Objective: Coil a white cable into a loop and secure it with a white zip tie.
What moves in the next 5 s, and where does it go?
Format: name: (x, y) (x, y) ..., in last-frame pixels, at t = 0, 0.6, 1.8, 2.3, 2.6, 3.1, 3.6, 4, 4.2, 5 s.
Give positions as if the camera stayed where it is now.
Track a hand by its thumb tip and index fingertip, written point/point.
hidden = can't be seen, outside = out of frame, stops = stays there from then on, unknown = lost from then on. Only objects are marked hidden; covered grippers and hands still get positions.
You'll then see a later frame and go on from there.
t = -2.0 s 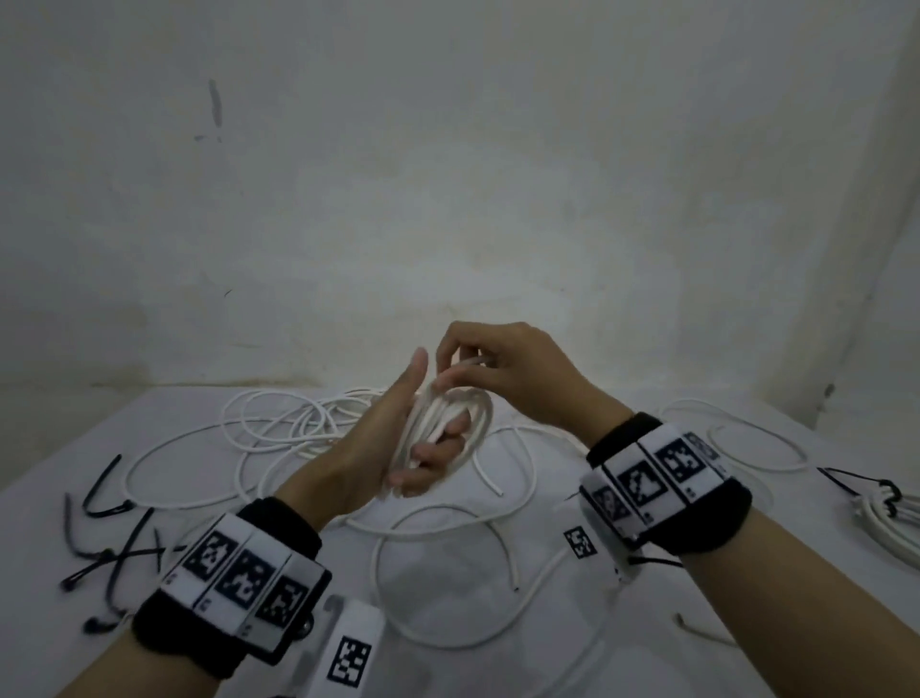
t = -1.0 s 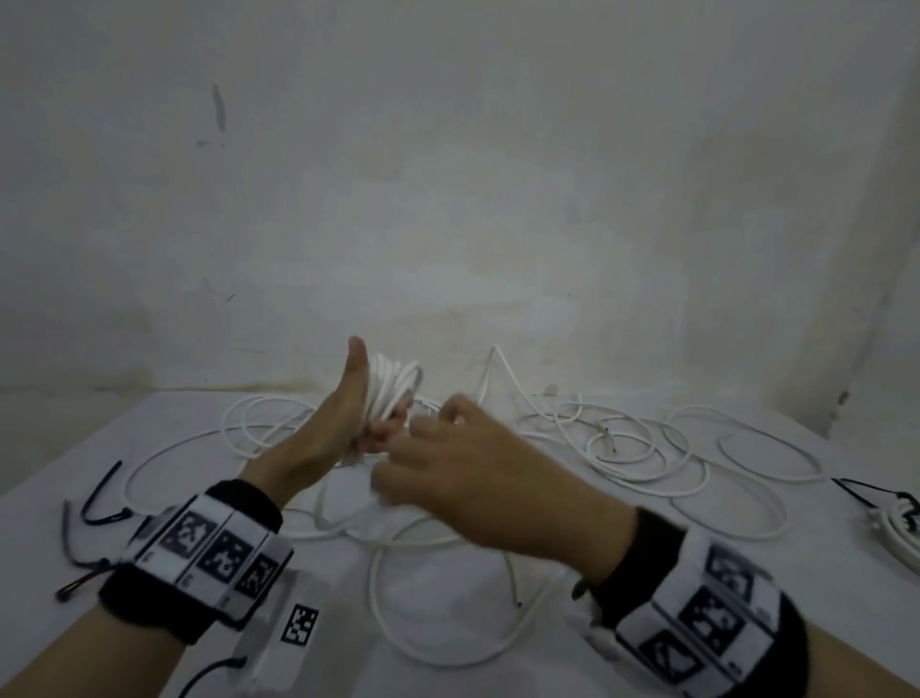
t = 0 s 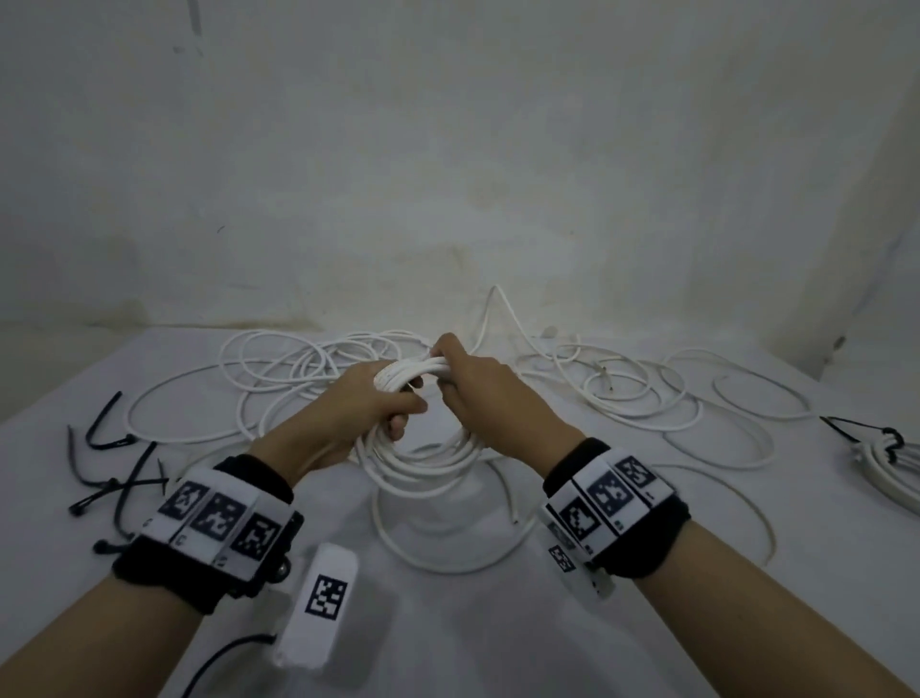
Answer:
white cable: (420, 429) (418, 391) (420, 443) (409, 443) (400, 382) (338, 405) (149, 409) (81, 405) (95, 413) (282, 378)
white zip tie: hidden hidden hidden hidden hidden hidden hidden (205, 482) (204, 463) (336, 387)
left hand: (426, 399)/(421, 393) (413, 377)/(411, 385) (404, 344)/(422, 400) (446, 354)/(407, 399) (428, 346)/(400, 355) (342, 375)/(342, 366) (114, 331)/(106, 385) (0, 331)/(40, 381) (15, 340)/(49, 397) (245, 308)/(241, 364)
right hand: (441, 376)/(434, 360) (455, 384)/(440, 357) (419, 395)/(399, 362) (430, 372)/(436, 353) (423, 356)/(412, 350) (369, 350)/(364, 355) (210, 387)/(206, 406) (210, 459)/(191, 459) (219, 448)/(195, 433) (313, 396)/(306, 389)

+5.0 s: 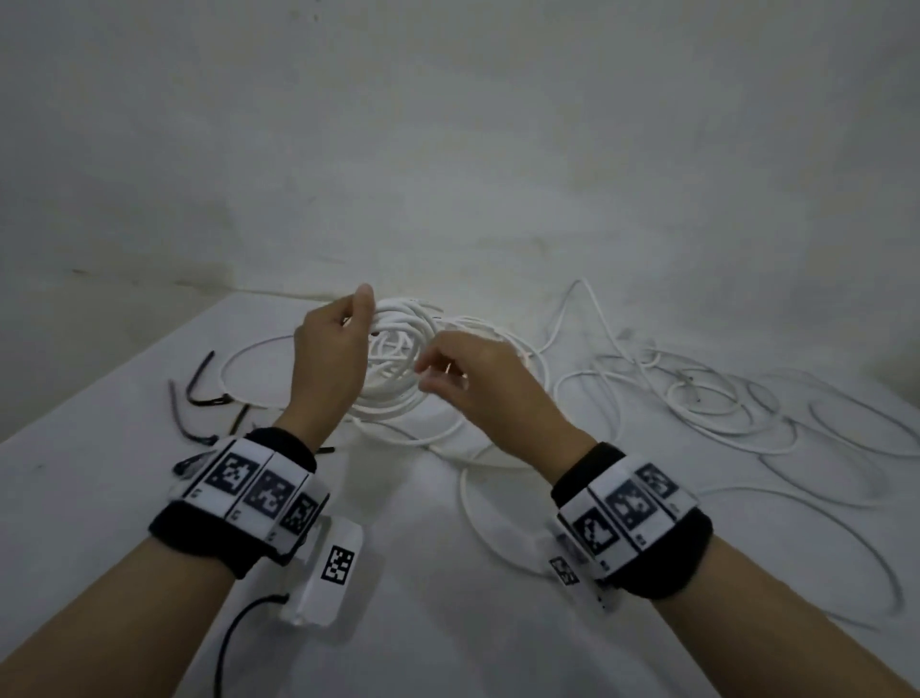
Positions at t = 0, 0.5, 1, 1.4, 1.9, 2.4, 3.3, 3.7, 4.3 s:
white cable: (394, 357) (511, 378) (521, 409) (515, 404) (501, 394) (510, 408) (507, 420) (502, 424) (505, 428)
white zip tie: (447, 371) (549, 447) (562, 463) (539, 397) (532, 389) (563, 352) (516, 341) stops
left hand: (364, 282)/(359, 339) (482, 325)/(496, 345) (516, 342)/(512, 392) (535, 343)/(524, 374) (468, 304)/(488, 309) (508, 323)/(527, 343) (508, 334)/(519, 371) (513, 331)/(522, 349) (514, 341)/(517, 356)
right hand: (422, 378)/(418, 370) (528, 371)/(544, 361) (528, 396)/(547, 377) (536, 379)/(532, 371) (513, 382)/(496, 376) (535, 360)/(531, 339) (521, 345)/(527, 348) (525, 347)/(524, 347) (527, 351)/(522, 351)

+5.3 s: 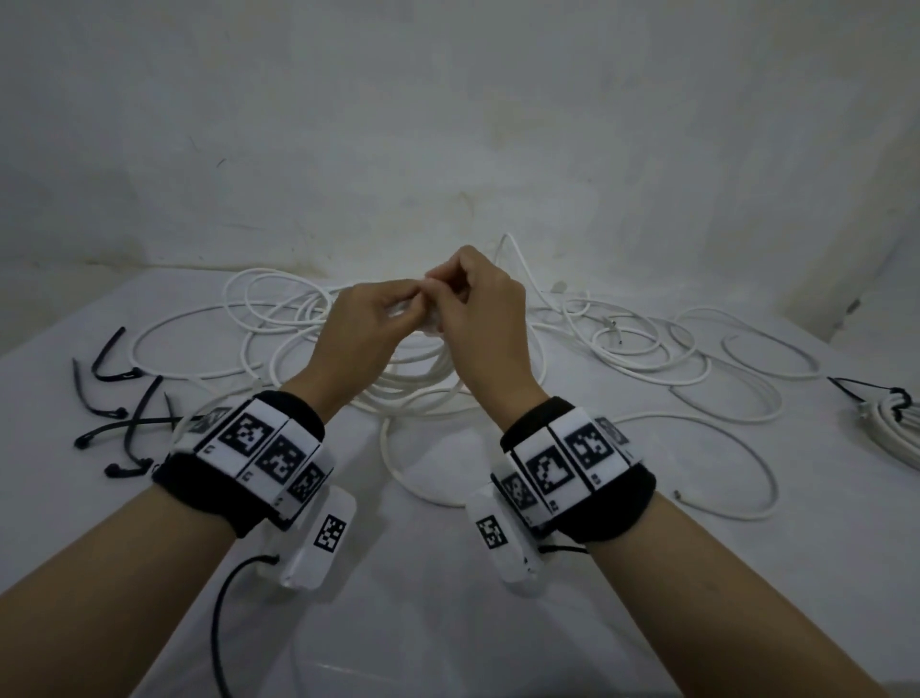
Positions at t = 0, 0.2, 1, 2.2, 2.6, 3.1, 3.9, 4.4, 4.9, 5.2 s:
white cable: (414, 367) (406, 362) (431, 366) (525, 338) (670, 311) (870, 431) (882, 482) (826, 432) (872, 426) (872, 426)
white zip tie: (428, 305) (428, 305) (451, 281) (518, 258) (649, 255) hidden hidden hidden hidden hidden
left hand: (427, 292)/(448, 300) (419, 290)/(440, 286) (471, 328)/(441, 274) (544, 277)/(520, 238) (599, 287)/(611, 292) (822, 485)/(782, 419) (767, 468)/(749, 417) (706, 435)/(716, 416) (656, 419)/(662, 418) (628, 405)/(632, 408)
right hand: (430, 279)/(433, 288) (409, 260)/(417, 278) (452, 231)/(466, 249) (539, 308)/(537, 267) (665, 303)/(693, 268) outside/(905, 403) (819, 484)/(851, 439) (780, 435)/(822, 413) (721, 441)/(739, 430) (734, 402)/(725, 399)

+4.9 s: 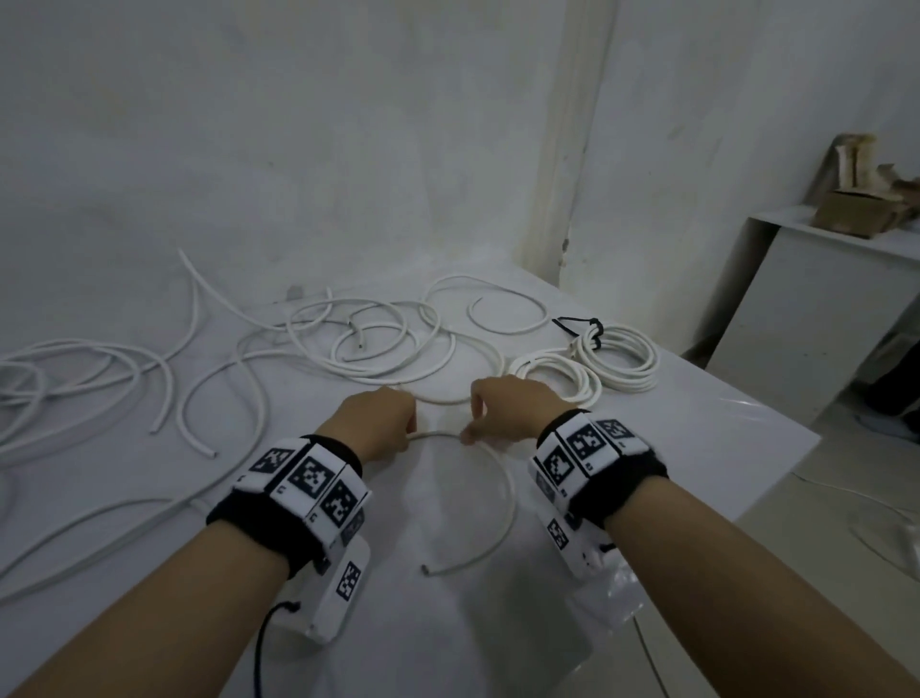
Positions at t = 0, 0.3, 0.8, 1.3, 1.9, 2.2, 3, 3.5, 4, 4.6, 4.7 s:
white cable: (482, 331) (476, 333) (338, 207) (369, 266) (252, 292) (206, 331) outside outside (84, 313) outside (1, 307)
left hand: (398, 430)/(409, 422) (365, 426)/(377, 424) (343, 253)/(351, 280) (271, 187)/(284, 193) (181, 130)/(234, 303) (172, 246)/(78, 324) unknown
right hand: (460, 431)/(479, 409) (464, 385)/(460, 382) (315, 205)/(321, 223) (422, 294)/(434, 336) (319, 229)/(214, 151) (177, 247)/(200, 240) (108, 330)/(93, 316) outside outside outside outside

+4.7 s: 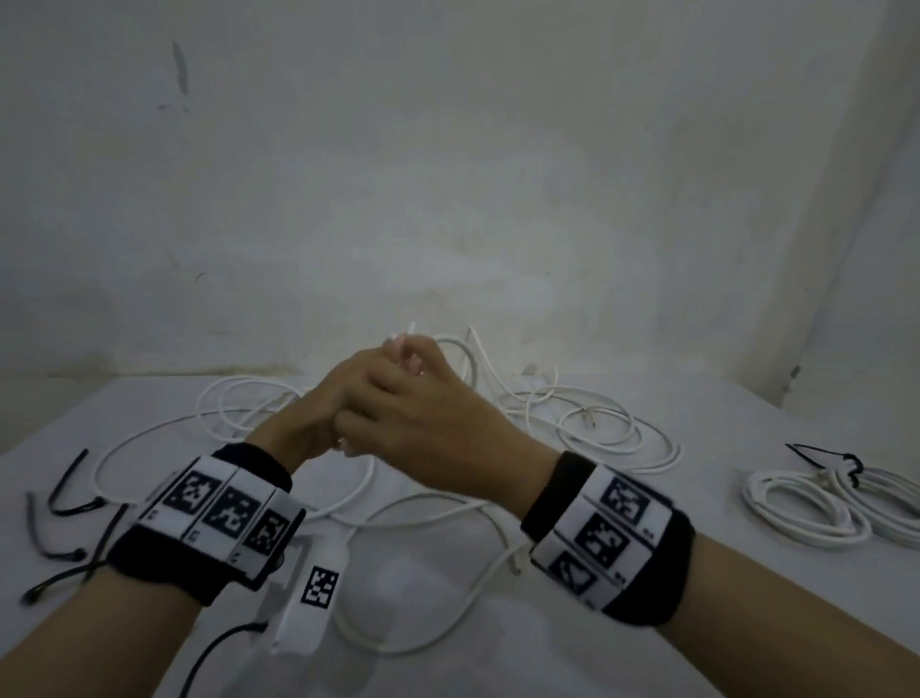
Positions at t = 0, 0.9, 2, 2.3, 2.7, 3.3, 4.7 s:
white cable: (443, 350) (459, 458) (421, 467) (410, 466) (388, 481) (292, 536) (47, 491)
left hand: (391, 378)/(395, 377) (447, 354)/(459, 405) (416, 372)/(401, 427) (392, 372)/(409, 426) (366, 399)/(381, 436) (286, 441)/(295, 463) outside/(1, 462)
right hand: (358, 406)/(359, 412) (455, 363)/(447, 346) (431, 409)/(410, 366) (419, 411)/(430, 401) (393, 422)/(365, 388) (328, 473)/(326, 466) (186, 606)/(180, 601)

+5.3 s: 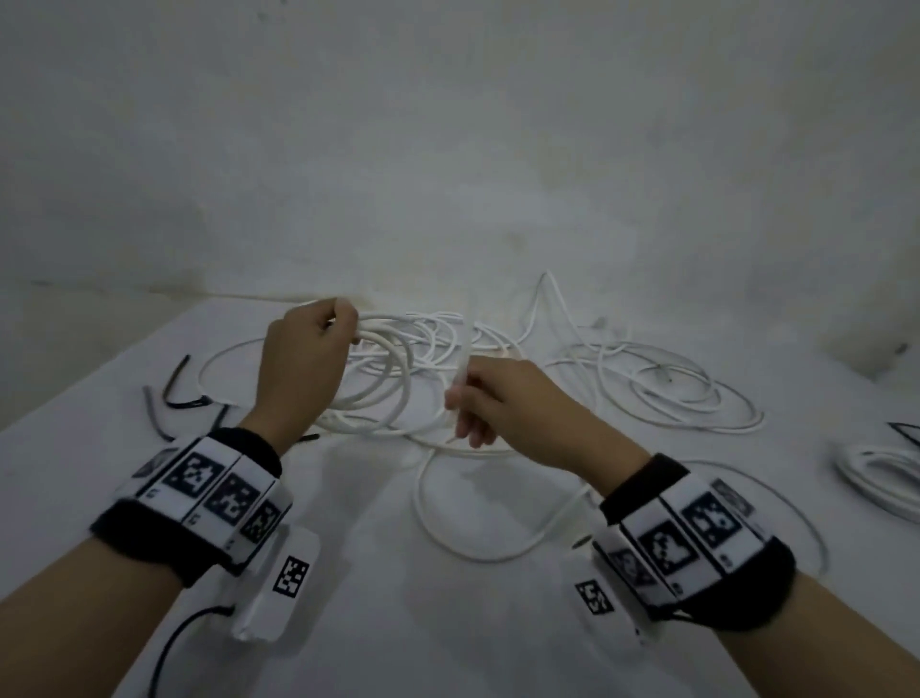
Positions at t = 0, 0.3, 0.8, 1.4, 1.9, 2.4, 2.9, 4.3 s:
white cable: (368, 377) (483, 393) (519, 443) (535, 432) (539, 427) (539, 431) (540, 436) (550, 437)
white zip tie: (463, 360) (537, 378) (544, 419) (580, 352) (552, 363) (555, 366) (556, 369) (567, 382)
left hand: (339, 298)/(350, 346) (477, 317)/(474, 361) (526, 364)/(511, 349) (551, 360)/(535, 332) (548, 353)/(520, 298) (543, 353)/(517, 309) (539, 354)/(531, 327) (576, 379)/(551, 344)
right hand: (448, 395)/(455, 415) (502, 397)/(509, 402) (533, 407)/(522, 390) (559, 367)/(572, 333) (564, 364)/(559, 355) (566, 371)/(567, 367) (567, 381)/(574, 385) (564, 364)/(574, 370)

